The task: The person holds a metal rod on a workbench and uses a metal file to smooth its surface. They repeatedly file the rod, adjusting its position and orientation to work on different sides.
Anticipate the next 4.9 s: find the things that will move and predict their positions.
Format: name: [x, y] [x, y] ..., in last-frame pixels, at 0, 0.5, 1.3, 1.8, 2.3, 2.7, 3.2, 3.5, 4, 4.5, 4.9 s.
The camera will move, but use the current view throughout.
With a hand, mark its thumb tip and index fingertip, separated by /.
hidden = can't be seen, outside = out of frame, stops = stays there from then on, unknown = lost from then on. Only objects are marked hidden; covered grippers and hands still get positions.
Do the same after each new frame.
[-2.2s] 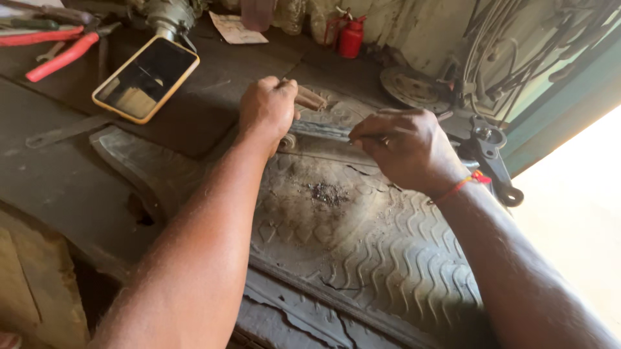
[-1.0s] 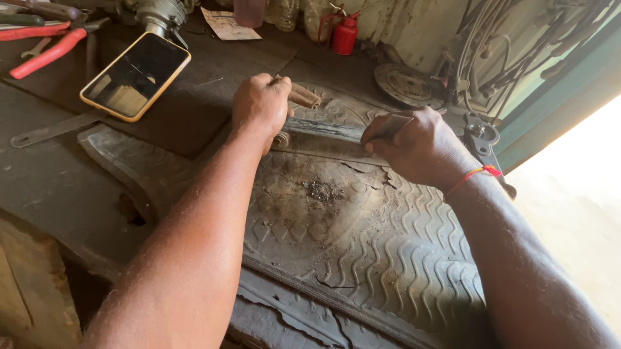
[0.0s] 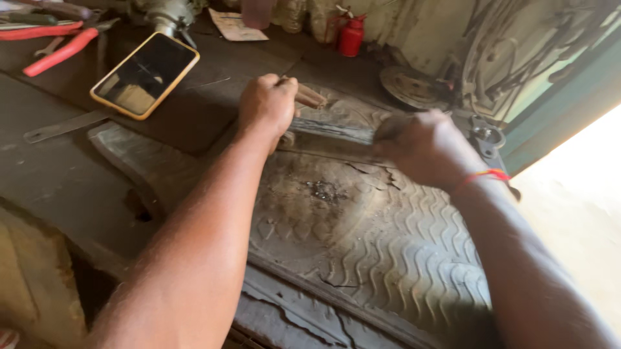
long metal arm with black pivot lever: [361, 142] [347, 138] [380, 148] [380, 146] [375, 151] [377, 149] [376, 148] [376, 151] [378, 160] [425, 175] [423, 169]
thin flat metal file: hidden hidden [475, 95] [404, 174] [402, 182] [408, 182] [378, 180] [473, 133] [433, 150] [511, 151] [479, 157]
folded brown sandpaper: [308, 96] [311, 95] [320, 91] [311, 73] [316, 92] [316, 84] [319, 86] [318, 90] [317, 113] [386, 173] [389, 166]
left hand: [293, 78]/[291, 96] [298, 77]/[296, 92] [308, 74]/[310, 85] [291, 61]/[301, 75] [301, 80]/[307, 94] [298, 72]/[303, 87] [301, 70]/[305, 84] [302, 74]/[303, 88] [300, 100]/[304, 110] [373, 158]/[367, 172] [376, 148]/[372, 166]
right hand: [374, 149]/[378, 147] [357, 144]/[360, 145] [451, 110]/[440, 98] [401, 182]/[408, 175] [406, 182]/[407, 178] [398, 191]/[406, 186] [378, 190]/[383, 181] [470, 144]/[478, 147] [444, 161]/[442, 160] [523, 131]/[498, 136] [447, 162]/[448, 157]

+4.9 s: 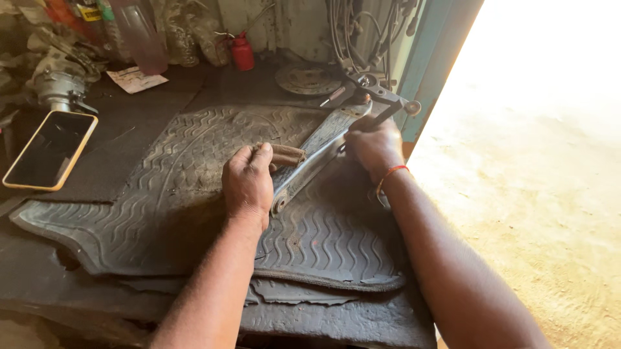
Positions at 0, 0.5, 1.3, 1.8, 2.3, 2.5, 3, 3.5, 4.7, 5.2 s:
long metal arm with black pivot lever: [324, 147] [332, 147] [321, 148] [318, 143] [315, 144] [313, 144] [312, 144] [312, 145] stops
thin flat metal file: [375, 122] [387, 127] [380, 128] [356, 135] [353, 140] [350, 144] [331, 156] [364, 134] [353, 141] [332, 159]
folded brown sandpaper: [285, 155] [301, 157] [294, 152] [291, 149] [293, 147] [291, 148] [286, 142] stops
left hand: [266, 143]/[272, 159] [285, 143]/[285, 157] [275, 139]/[276, 156] [272, 135]/[274, 154] [272, 134]/[275, 152] [271, 135]/[273, 152] [265, 129]/[271, 147] stops
right hand: [350, 134]/[351, 131] [356, 138]/[359, 138] [353, 138]/[365, 132] [333, 153]/[335, 160] [323, 160]/[328, 167] [322, 155]/[325, 158] [303, 178]/[307, 179] [325, 148]/[327, 146] [318, 153]/[325, 156] [298, 172]/[310, 174]

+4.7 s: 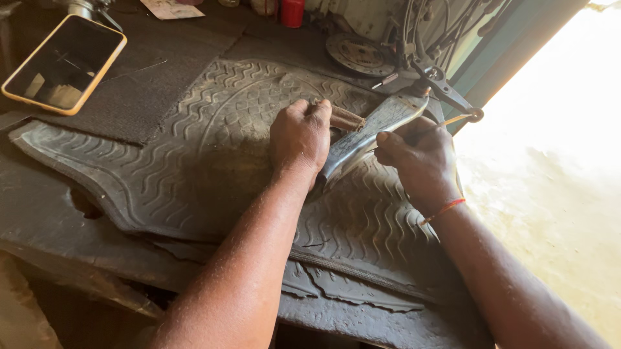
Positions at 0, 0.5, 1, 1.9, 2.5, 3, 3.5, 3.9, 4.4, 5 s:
long metal arm with black pivot lever: [371, 132] [370, 131] [371, 129] [369, 129] [370, 128] [381, 128] [386, 130] [374, 141] [363, 149] [387, 126]
thin flat metal file: [423, 131] [399, 146] [405, 139] [410, 134] [423, 127] [452, 130] [448, 126] [402, 75] [390, 86] [373, 101]
folded brown sandpaper: [344, 119] [344, 120] [343, 118] [341, 118] [341, 117] [347, 101] [355, 114] [344, 101] [344, 111] [355, 136]
left hand: [327, 101]/[323, 124] [325, 99]/[319, 120] [325, 101]/[319, 121] [323, 100]/[321, 122] [323, 100]/[321, 121] [325, 81]/[323, 94] [340, 92]/[335, 106] [318, 85]/[310, 103] [332, 91]/[325, 114] [327, 93]/[319, 115]
right hand: [380, 137]/[384, 141] [359, 153]/[368, 158] [361, 153]/[365, 158] [372, 138]/[376, 147] [384, 128]/[386, 137] [420, 128]/[425, 122] [420, 122]/[421, 115] [384, 74]/[370, 80] [356, 117]/[344, 99] [382, 154]/[355, 128]

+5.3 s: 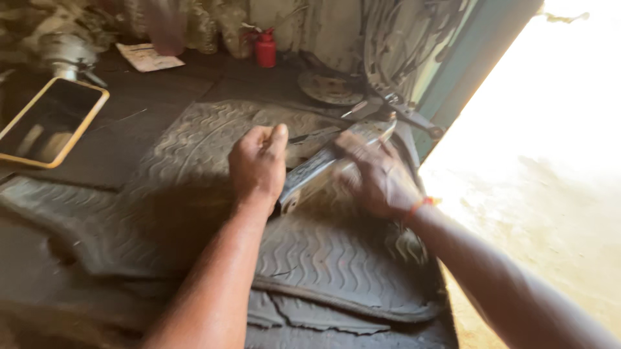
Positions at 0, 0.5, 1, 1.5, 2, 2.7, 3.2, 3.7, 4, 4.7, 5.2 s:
long metal arm with black pivot lever: [336, 157] [340, 150] [333, 154] [334, 153] [345, 150] [348, 156] [342, 148] [341, 137] [348, 138] [337, 133] [322, 137]
folded brown sandpaper: [347, 145] hidden hidden hidden hidden [323, 190] [338, 168] [351, 148] [359, 137] [372, 100] [325, 132]
left hand: [282, 124]/[279, 137] [279, 129]/[280, 145] [278, 123]/[281, 139] [276, 119]/[274, 142] [287, 122]/[283, 142] [304, 123]/[300, 140] [298, 126]/[294, 145] [318, 181]/[298, 149] [322, 170]/[303, 160] [308, 152]/[292, 165] [278, 124]/[272, 151]
right hand: [338, 177]/[339, 139] [352, 136]/[358, 124] [344, 128]/[360, 119] [348, 154]/[356, 119] [318, 180]/[356, 133] [332, 183]/[327, 178] [308, 152]/[295, 156] [341, 135]/[334, 140] [351, 141]/[368, 131] [375, 105]/[367, 100] [349, 155]/[321, 146]

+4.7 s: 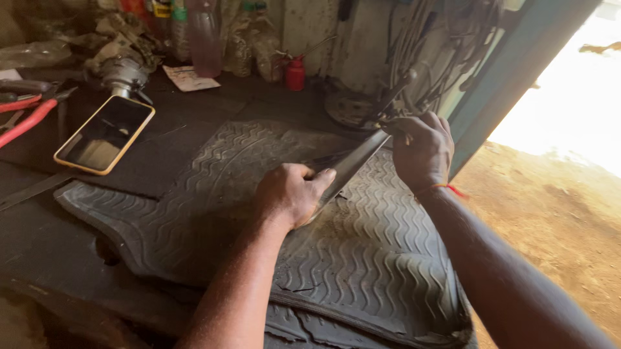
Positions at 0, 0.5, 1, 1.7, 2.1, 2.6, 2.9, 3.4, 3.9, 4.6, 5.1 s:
long metal arm with black pivot lever: [361, 157] [348, 159] [355, 156] [355, 159] [353, 156] [353, 154] [351, 161] [350, 160] [349, 163] [346, 160] [349, 156]
folded brown sandpaper: [396, 127] [350, 155] [312, 179] [341, 155] [332, 159] [306, 174] [322, 166] [333, 163] [371, 139] [375, 131] [307, 168]
left hand: [333, 173]/[316, 184] [307, 145]/[298, 170] [286, 139]/[292, 164] [282, 137]/[292, 164] [280, 135]/[291, 161] [279, 135]/[287, 155] [279, 138]/[285, 158] [278, 138]/[284, 160] [285, 142]/[284, 163] [282, 139]/[282, 160] [281, 138]/[280, 160]
right hand: [399, 132]/[392, 127] [372, 179]/[346, 168] [349, 215]/[318, 195] [367, 179]/[341, 164] [360, 187]/[342, 175] [341, 214]/[309, 190] [345, 188]/[339, 178] [358, 186]/[333, 175] [392, 172]/[371, 147] [393, 161]/[373, 135] [343, 212]/[304, 172]

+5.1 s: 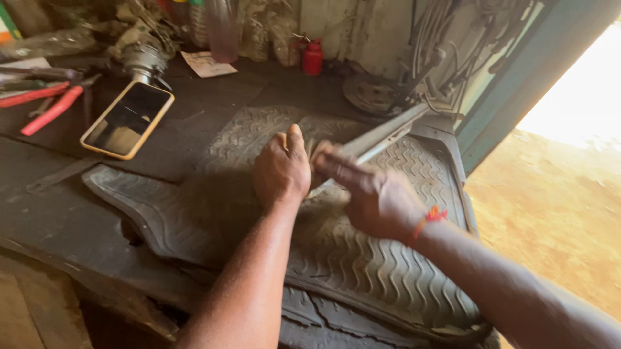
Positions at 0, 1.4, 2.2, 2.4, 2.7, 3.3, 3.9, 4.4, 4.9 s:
long metal arm with black pivot lever: [365, 145] [365, 144] [360, 154] [354, 162] [347, 164] [352, 155] [357, 154] [353, 153] [351, 154]
folded brown sandpaper: [321, 158] [335, 162] [357, 148] [349, 131] [350, 140] [314, 134] [311, 177] [312, 176] hidden
left hand: [295, 126]/[294, 149] [297, 129]/[294, 150] [294, 127]/[294, 147] [294, 127]/[295, 152] [305, 112]/[311, 123] [309, 120]/[309, 121] [311, 191]/[310, 176] [310, 179]/[302, 184] [304, 183]/[302, 181]
right hand: [358, 204]/[318, 162] [356, 181]/[331, 176] [357, 152]/[354, 146] [356, 127]/[352, 126] [359, 135]/[359, 122] [346, 142]/[347, 125] [345, 143]/[348, 142] stops

